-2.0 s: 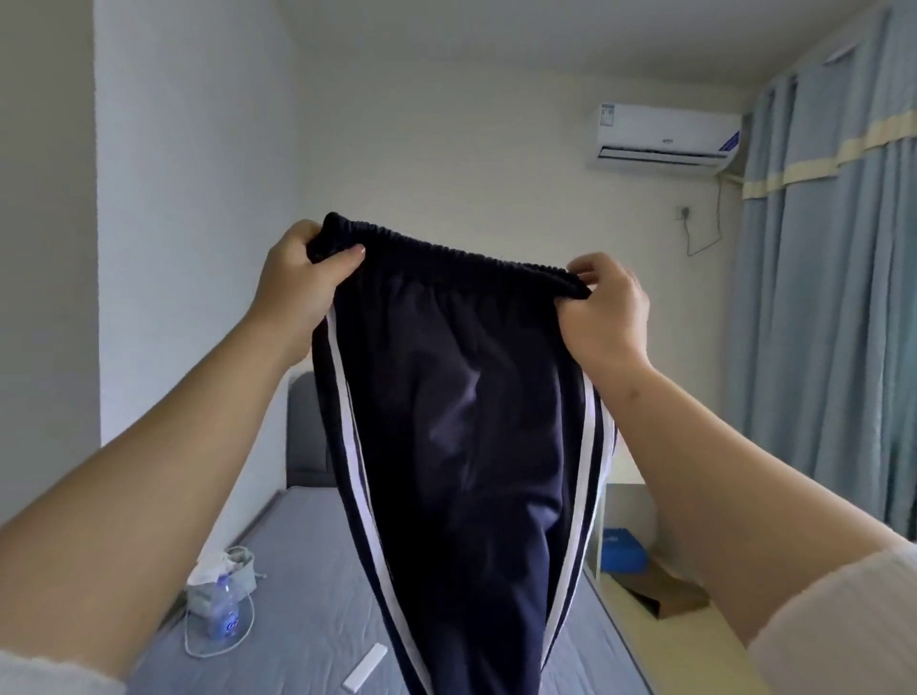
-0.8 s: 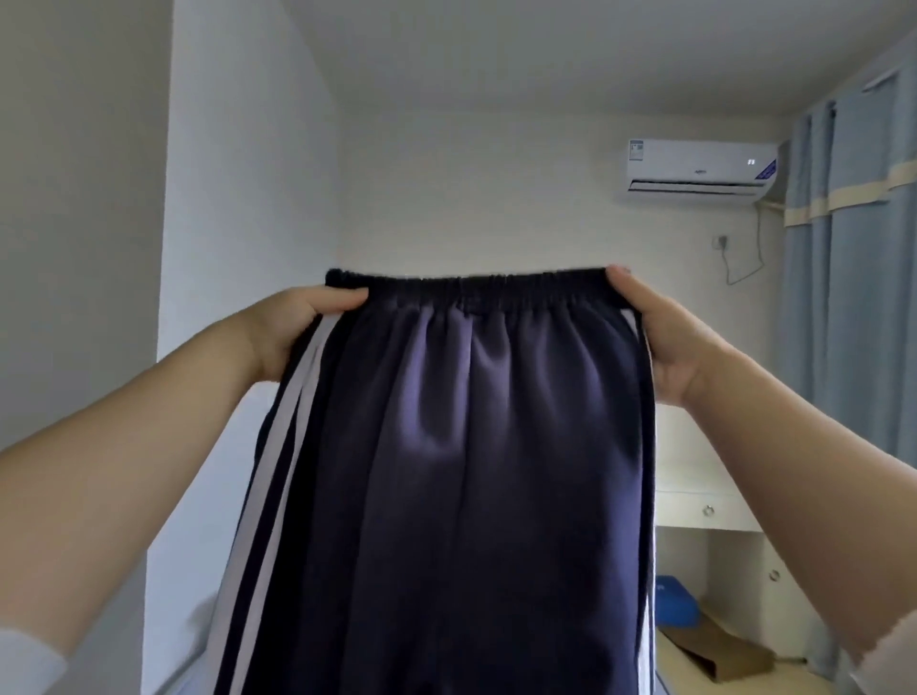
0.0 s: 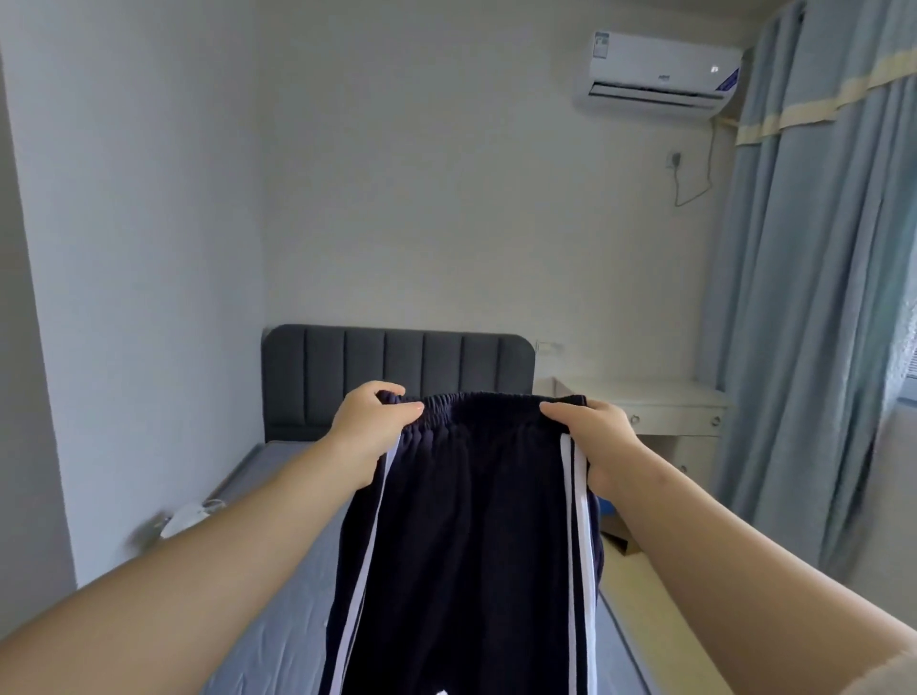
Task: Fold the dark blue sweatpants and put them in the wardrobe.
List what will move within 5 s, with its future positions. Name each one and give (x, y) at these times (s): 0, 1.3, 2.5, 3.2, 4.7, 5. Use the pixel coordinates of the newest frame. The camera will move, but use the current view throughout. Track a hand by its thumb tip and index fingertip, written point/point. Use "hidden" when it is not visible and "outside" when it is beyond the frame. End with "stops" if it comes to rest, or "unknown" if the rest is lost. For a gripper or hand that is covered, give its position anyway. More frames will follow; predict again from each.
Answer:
dark blue sweatpants with white stripes: (470, 559) (430, 641) (282, 554) outside (78, 647) outside
left hand: (419, 398)/(407, 386) (383, 470)/(408, 420) (187, 415)/(205, 395) outside outside outside
right hand: (536, 412)/(539, 415) (444, 485)/(477, 408) (298, 390)/(298, 379) (60, 239)/(73, 258) (164, 519)/(152, 524) outside

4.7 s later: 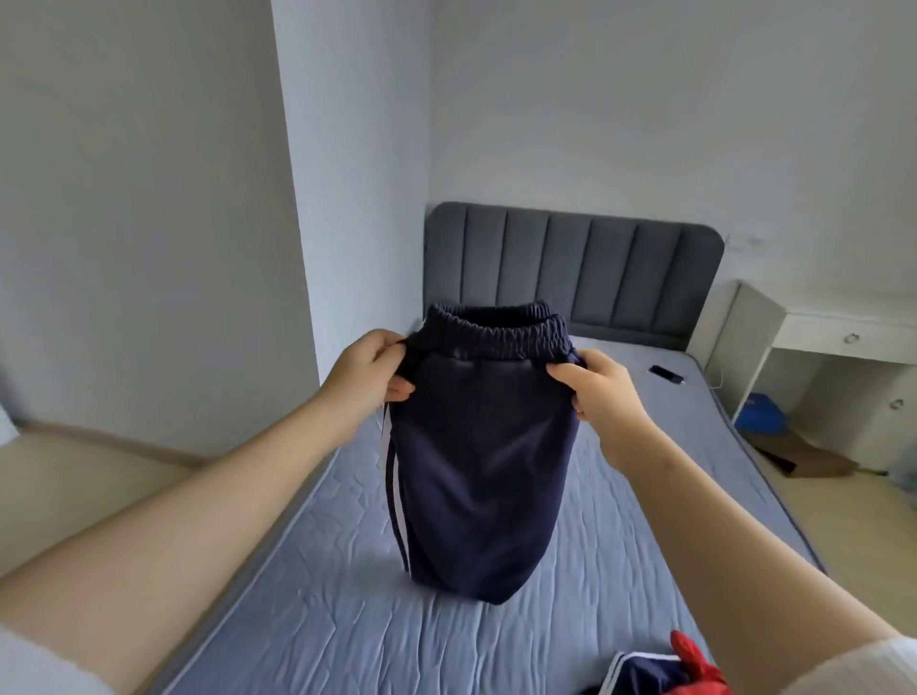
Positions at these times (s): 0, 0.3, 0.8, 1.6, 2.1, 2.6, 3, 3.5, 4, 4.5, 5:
dark blue sweatpants with white stripes: (480, 459) (471, 607) (455, 679) (448, 629) (450, 648) (448, 659) (448, 666) (448, 681) outside outside outside
left hand: (394, 344)/(411, 347) (396, 520)/(406, 516) (417, 610)/(414, 604) (425, 563)/(415, 519) outside outside outside outside outside outside outside/(386, 685)
right hand: (550, 366)/(555, 369) (537, 546)/(533, 540) (516, 636)/(516, 626) (488, 560)/(510, 529) outside outside outside outside outside outside outside/(514, 691)

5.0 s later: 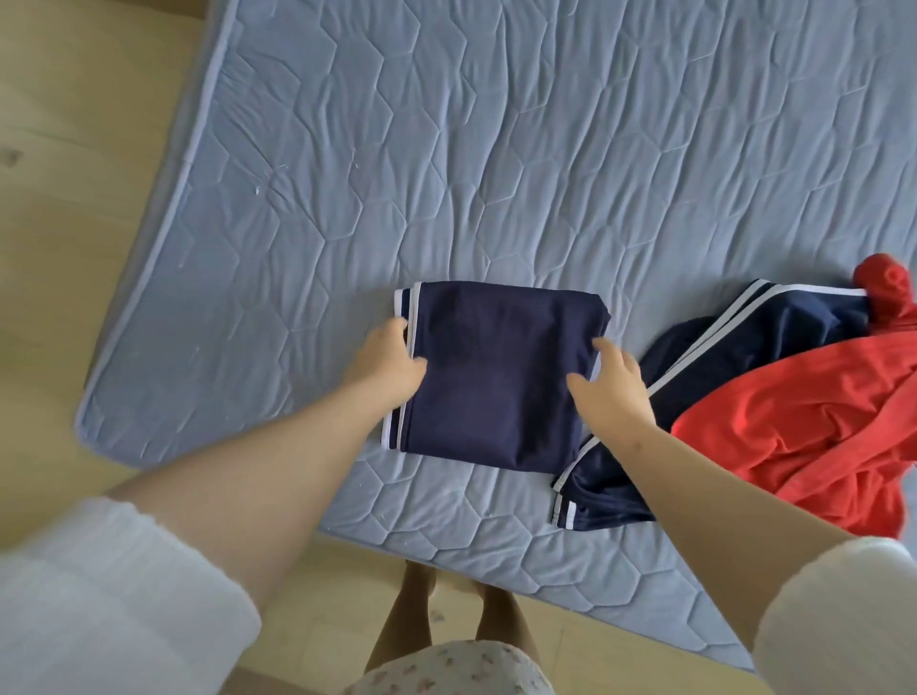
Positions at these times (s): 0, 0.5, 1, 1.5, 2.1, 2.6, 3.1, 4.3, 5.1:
left hand: (417, 354)/(401, 319) (437, 364)/(410, 364) (435, 371)/(419, 378) (322, 288)/(330, 320) unknown
right hand: (573, 374)/(593, 334) (539, 373)/(564, 379) (533, 385)/(541, 396) (623, 283)/(638, 305) unknown

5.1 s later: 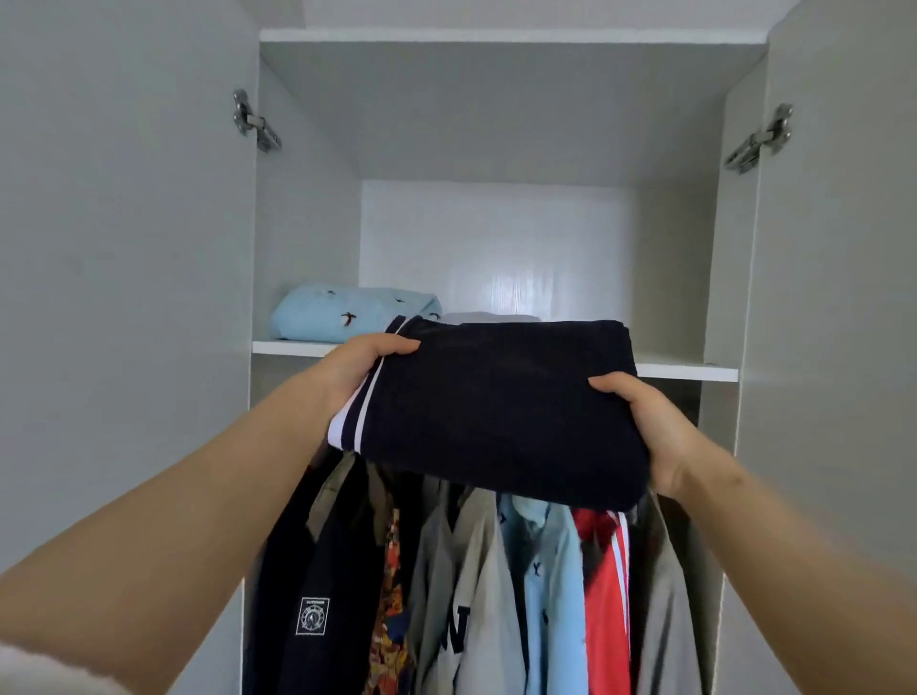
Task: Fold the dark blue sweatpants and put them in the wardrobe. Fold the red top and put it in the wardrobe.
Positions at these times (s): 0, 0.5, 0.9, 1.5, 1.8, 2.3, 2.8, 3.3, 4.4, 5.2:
dark blue sweatpants with white stripes: (494, 408) (462, 296) (483, 285) (489, 317) (491, 320) (487, 325) (481, 320) (484, 318) (484, 335) hidden
left hand: (416, 352)/(432, 360) (423, 267)/(429, 274) (443, 261)/(449, 267) (446, 308)/(440, 292) (475, 311)/(473, 310) (466, 316)/(463, 329) (459, 298)/(454, 309) (459, 311)/(455, 322) (599, 587)/(628, 570) unknown
right hand: (584, 384)/(568, 391) (532, 279)/(525, 289) (539, 266)/(536, 277) (529, 313)/(529, 319) (538, 297)/(558, 266) (499, 318)/(500, 324) (486, 318)/(492, 337) (494, 312)/(494, 326) (647, 658)/(656, 637) unknown

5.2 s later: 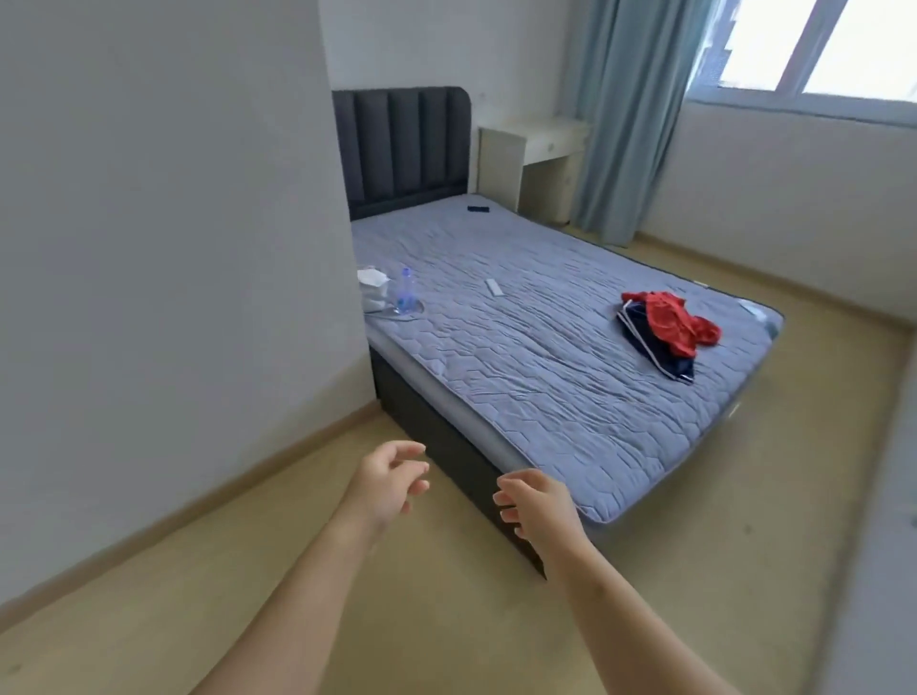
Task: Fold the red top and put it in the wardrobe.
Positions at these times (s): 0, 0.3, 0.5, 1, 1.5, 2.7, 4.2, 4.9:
shiny navy track pants with white stripes: (652, 344) (652, 344) (652, 344) (652, 344) (652, 344) (652, 344) (719, 271) (741, 273)
left hand: (417, 464)/(428, 450) (538, 418)/(547, 411) (587, 365)/(595, 364) (740, 340)/(747, 340) (773, 300)/(780, 299) (694, 335)/(696, 332) (743, 260)/(737, 258) (735, 251)/(729, 247)
right hand: (502, 486)/(491, 486) (613, 450)/(610, 446) (654, 391)/(650, 392) (781, 369)/(778, 365) (828, 320)/(825, 318) (725, 330)/(726, 332) (727, 258)/(726, 258) (745, 245)/(753, 245)

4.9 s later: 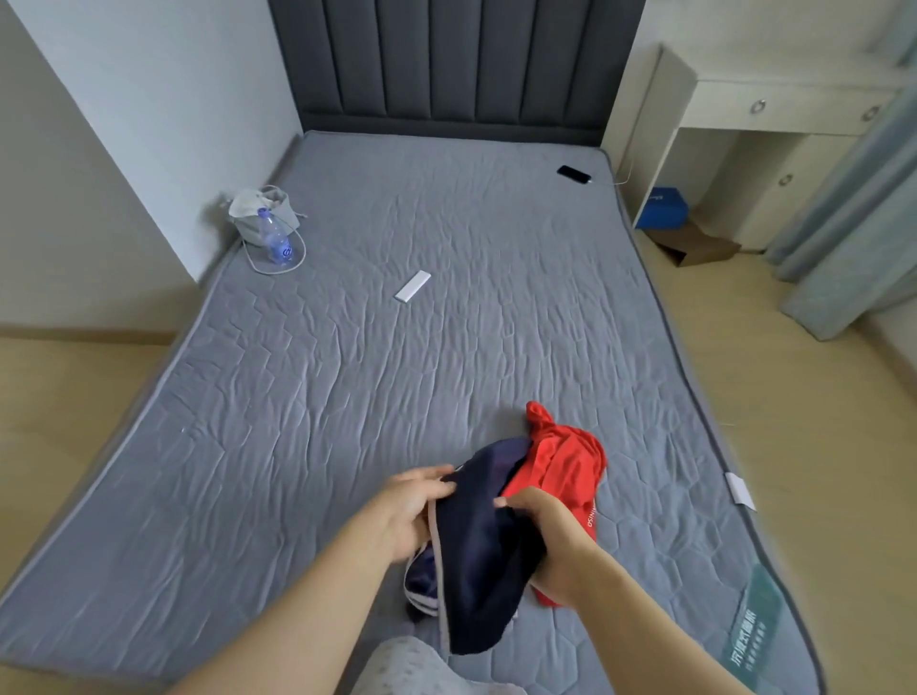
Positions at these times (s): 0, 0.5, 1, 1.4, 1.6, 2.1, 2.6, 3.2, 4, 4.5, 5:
shiny navy track pants with white stripes: (476, 545) (484, 553) (466, 550) (452, 564) (449, 546) (473, 523) (449, 515) (456, 528) (413, 272) (387, 93) (393, 174)
left hand: (457, 491)/(466, 472) (439, 442)/(452, 471) (486, 511)/(514, 498) (453, 458)/(465, 478) (430, 464)/(448, 449) (429, 390)/(450, 425) (446, 393)/(442, 369) (459, 437)/(461, 420) outside unknown
right hand: (497, 498)/(487, 517) (509, 470)/(490, 445) (544, 443)/(500, 485) (484, 508)/(448, 491) (511, 467)/(498, 484) (482, 462)/(465, 431) (492, 446)/(477, 418) (461, 445)/(479, 444) (544, 82)/(536, 92) outside outside

